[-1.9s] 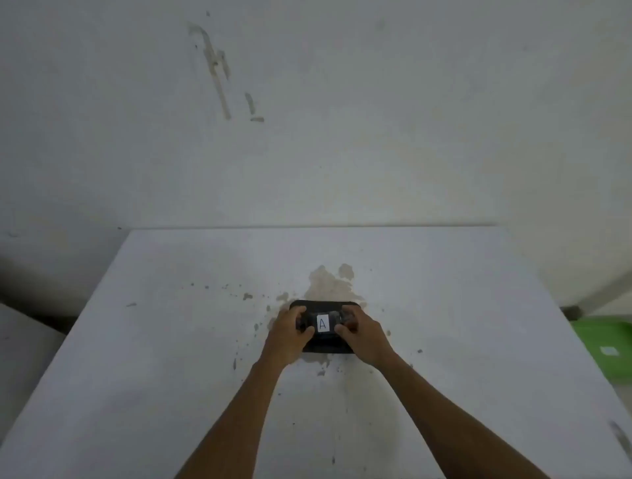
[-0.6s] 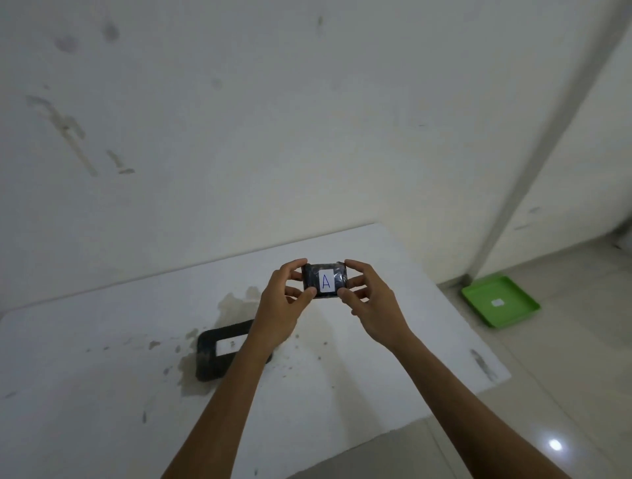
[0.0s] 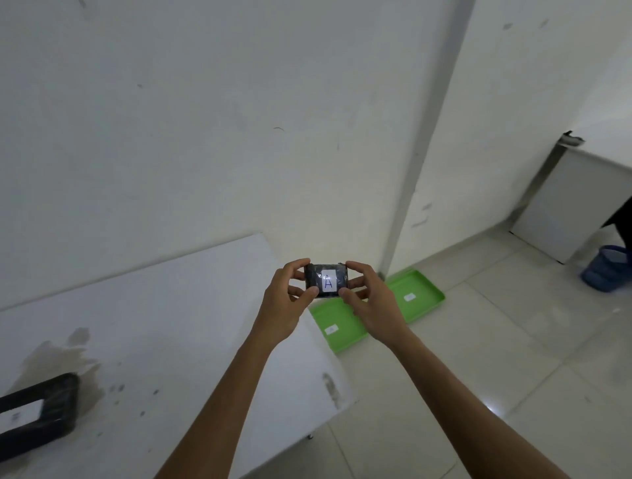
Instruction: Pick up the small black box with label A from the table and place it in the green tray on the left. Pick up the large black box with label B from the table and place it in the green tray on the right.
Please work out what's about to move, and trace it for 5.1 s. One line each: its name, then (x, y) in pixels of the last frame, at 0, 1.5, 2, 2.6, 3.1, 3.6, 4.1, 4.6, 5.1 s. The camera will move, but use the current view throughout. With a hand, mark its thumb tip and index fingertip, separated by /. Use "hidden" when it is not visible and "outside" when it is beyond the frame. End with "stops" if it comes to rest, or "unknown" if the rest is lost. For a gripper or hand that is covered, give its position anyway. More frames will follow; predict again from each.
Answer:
small black box labeled A: (327, 279) (349, 288) (331, 320) stops
left hand: (314, 288)/(308, 261) (343, 295)/(339, 287) (328, 326)/(326, 321) (327, 319)/(323, 319) (327, 262)/(323, 260) (345, 224)/(334, 217) (229, 357)/(212, 330) outside outside
right hand: (342, 290)/(346, 264) (356, 289)/(353, 281) (341, 320)/(335, 318) (342, 311)/(337, 307) (339, 253)/(333, 248) (355, 206)/(341, 194) (302, 297)/(279, 275) (158, 367)/(147, 337) (58, 389)/(70, 358)

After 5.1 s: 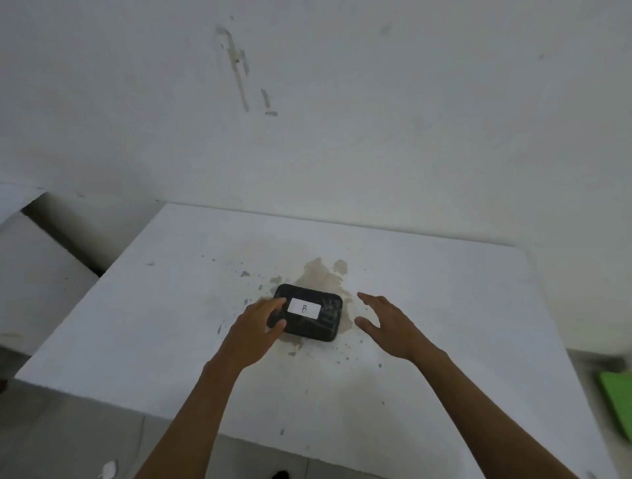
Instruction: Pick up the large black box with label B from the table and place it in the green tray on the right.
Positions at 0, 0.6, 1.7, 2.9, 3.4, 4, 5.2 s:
large black box labeled B: (306, 312) (305, 311) (399, 255) outside outside outside outside
left hand: (285, 321)/(282, 300) (280, 314)/(276, 290) (354, 258)/(349, 210) outside outside outside outside/(628, 388)
right hand: (357, 317)/(360, 293) (324, 315)/(339, 297) (447, 274)/(482, 240) outside outside outside outside

